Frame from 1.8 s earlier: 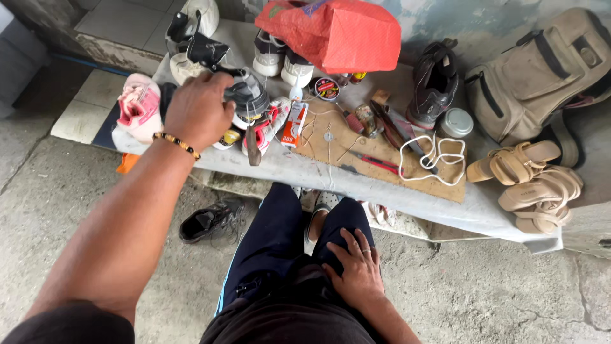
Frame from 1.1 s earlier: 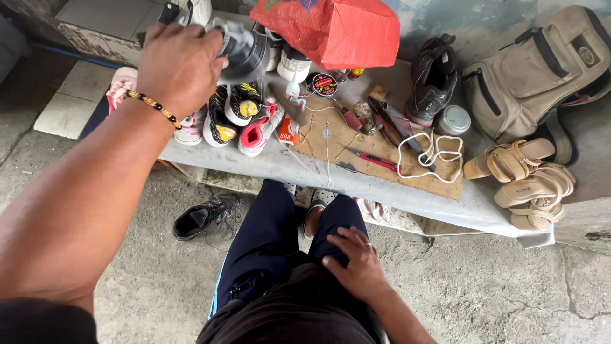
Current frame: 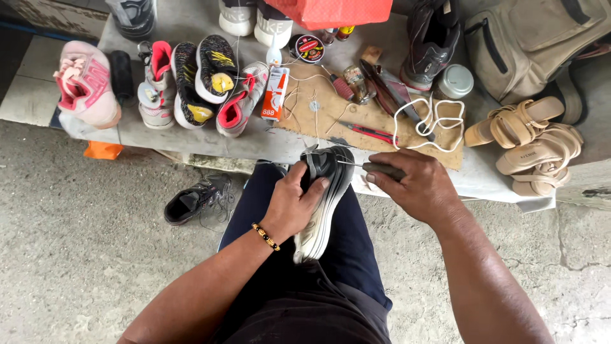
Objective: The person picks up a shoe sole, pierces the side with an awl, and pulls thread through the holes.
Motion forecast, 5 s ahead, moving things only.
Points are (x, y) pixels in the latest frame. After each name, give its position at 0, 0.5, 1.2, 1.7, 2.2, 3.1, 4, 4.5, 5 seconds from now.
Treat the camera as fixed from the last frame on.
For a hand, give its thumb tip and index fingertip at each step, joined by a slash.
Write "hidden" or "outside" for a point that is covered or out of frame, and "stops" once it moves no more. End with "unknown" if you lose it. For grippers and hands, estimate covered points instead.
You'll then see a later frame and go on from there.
black and white sneaker: (323, 201) (324, 183) (318, 177) stops
wooden-handled awl: (378, 169) (376, 150) (366, 146) (362, 145) (359, 144) (357, 147) (352, 142) (349, 140) (362, 145)
thin white stitching thread: (279, 164) (282, 153) (275, 152) (297, 143) (309, 120) (299, 153) hidden hidden (335, 137)
left hand: (321, 178)/(315, 168) (329, 166)/(319, 155) (327, 161)/(311, 158) (293, 152)/(294, 144) (318, 100)/(319, 97) (301, 157)/(303, 141) (311, 156)/(318, 151) (313, 157)/(323, 145) (304, 157)/(313, 151)
right hand: (367, 174)/(368, 157) (368, 154)/(367, 140) (358, 146)/(355, 138) (359, 146)/(354, 141) (355, 147)/(350, 143) (351, 146)/(354, 145) (342, 137)/(352, 142) (338, 136)/(348, 138) (329, 139)/(364, 135)

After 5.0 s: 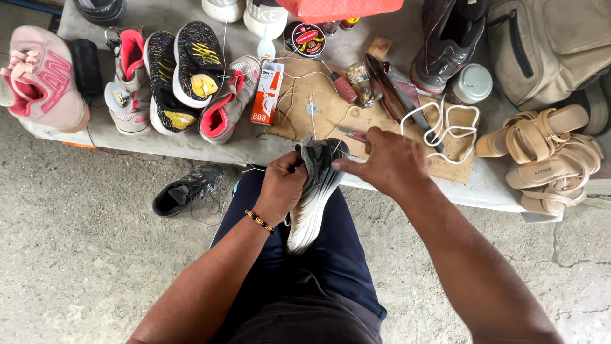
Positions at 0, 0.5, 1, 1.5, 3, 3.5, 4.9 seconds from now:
wooden-handled awl: (367, 161) (381, 167) (364, 154) (359, 152) (502, 139) (364, 157) (350, 153)
thin white stitching thread: (337, 151) (343, 147) (333, 147) (333, 149) (387, 125) (289, 151) (283, 170)
left hand: (302, 168)/(312, 161) (299, 167)/(303, 163) (258, 165)/(257, 154) (290, 163)/(291, 151) (291, 168)/(294, 164) (279, 148)/(274, 154) (271, 160)/(260, 178)
right hand: (331, 159)/(370, 152) (377, 132)/(367, 147) (358, 152)/(350, 148) (356, 150)/(347, 148) (543, 80)/(487, 86) (347, 152)/(346, 144) (324, 161)/(351, 162)

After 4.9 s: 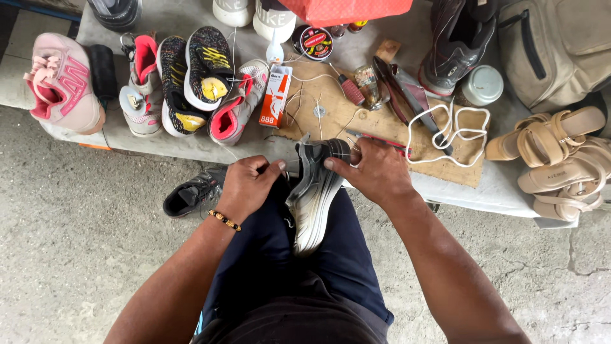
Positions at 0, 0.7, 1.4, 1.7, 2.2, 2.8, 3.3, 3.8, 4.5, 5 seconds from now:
black and white sneaker: (315, 195) (309, 199) (313, 207) stops
wooden-handled awl: (357, 156) (359, 184) (359, 183) (359, 183) (362, 171) (351, 161) (349, 160) (351, 163) (348, 162) (345, 162)
thin white stitching thread: (290, 172) (254, 168) (254, 168) (254, 168) (254, 168) (254, 168) (254, 168) (271, 161) (296, 152) (304, 147)
left hand: (278, 162)/(267, 180) (324, 166)/(313, 162) (324, 172)/(321, 163) (325, 173)/(320, 162) (322, 174)/(318, 167) (325, 172)/(323, 163) (323, 172)/(323, 162) (306, 168)/(291, 170) (272, 163)/(282, 160) (313, 170)/(322, 159)
right hand: (331, 163)/(358, 164) (357, 171)/(347, 160) (356, 185)/(348, 166) (355, 185)/(346, 168) (360, 174)/(348, 165) (355, 164)/(339, 163) (348, 164)/(331, 162) (351, 164)/(338, 161) (340, 162)/(344, 160) (335, 157)/(341, 159)

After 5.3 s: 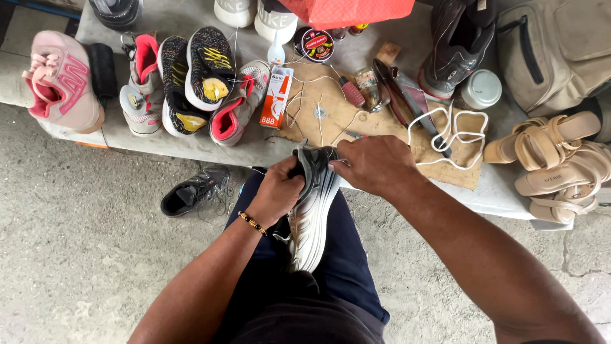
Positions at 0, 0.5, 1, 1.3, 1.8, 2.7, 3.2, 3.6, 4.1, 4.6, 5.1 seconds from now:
wooden-handled awl: (347, 162) (363, 190) (370, 181) (357, 163) (357, 160) (428, 168) (397, 173) (358, 165) (376, 187) (353, 163) (347, 164)
thin white stitching thread: (334, 158) (335, 158) (335, 157) (329, 157) (327, 157) (372, 136) (354, 150) (331, 151) (335, 155) (300, 168) (281, 165)
left hand: (299, 181)/(310, 169) (305, 174)/(312, 165) (280, 174)/(284, 170) (250, 174)/(253, 171) (252, 175)/(254, 170) (292, 174)/(287, 151) (285, 167)/(281, 174) (294, 166)/(291, 163) (300, 173)/(304, 167) (293, 175)/(282, 182) (267, 165)/(256, 181)
right hand: (333, 160)/(352, 160) (346, 158)/(344, 173) (360, 154)/(351, 164) (349, 170)/(342, 163) (351, 159)/(340, 156) (443, 137)/(424, 121) (381, 153)/(372, 148) (342, 166)/(341, 150) (392, 146)/(379, 157) (322, 168)/(352, 169) (323, 167)/(349, 171)

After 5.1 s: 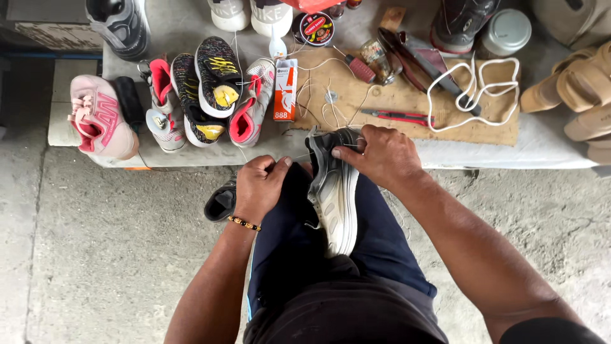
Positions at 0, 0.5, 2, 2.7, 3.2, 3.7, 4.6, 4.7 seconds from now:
wooden-handled awl: (362, 144) (404, 155) (379, 165) (379, 159) (370, 154) (365, 151) (375, 148) (376, 149)
thin white stitching thread: (298, 158) (300, 160) (357, 139) (357, 139) (357, 139) (340, 141) (313, 144) (313, 148)
left hand: (285, 160)/(277, 177) (292, 157)/(279, 152) (337, 163)/(334, 154) (336, 167)/(333, 154) (337, 167)/(336, 155) (336, 165)/(335, 156) (308, 156)/(311, 144) (312, 167)/(310, 155)
right hand: (338, 152)/(365, 151) (376, 137)/(387, 142) (376, 168)/(365, 150) (381, 162)/(365, 151) (376, 157)/(358, 150) (368, 153)/(353, 149) (370, 151)/(364, 146) (369, 152)/(364, 147)

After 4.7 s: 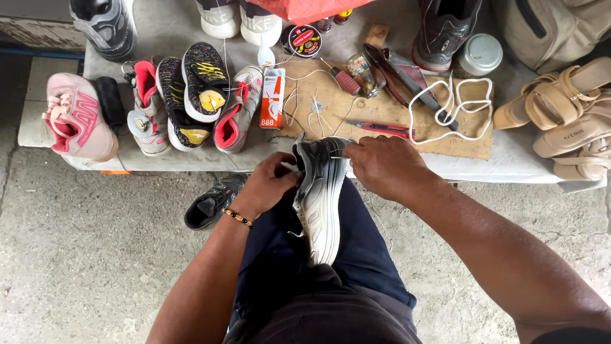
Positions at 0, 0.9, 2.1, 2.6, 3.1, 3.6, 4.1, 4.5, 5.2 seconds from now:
wooden-handled awl: (361, 159) (350, 160) (374, 176) (359, 153) (364, 158) (423, 163) (404, 169) (368, 176) (356, 161)
thin white stitching thread: (300, 155) (332, 156) (335, 150) (328, 153) (331, 155) (368, 133) (360, 153) (292, 165) (335, 153)
left hand: (298, 174)/(297, 162) (315, 167)/(317, 160) (290, 172)/(290, 179) (265, 176)/(264, 186) (273, 176)/(270, 181) (273, 174)/(269, 165) (290, 173)/(292, 172) (278, 156)/(274, 160) (297, 171)/(297, 170)
right hand: (354, 161)/(350, 156) (337, 158)/(346, 156) (360, 150)/(349, 159) (357, 150)/(349, 149) (363, 157)/(356, 155) (424, 135)/(405, 129) (391, 142)/(378, 128) (354, 165)/(352, 168) (329, 166)/(351, 162)

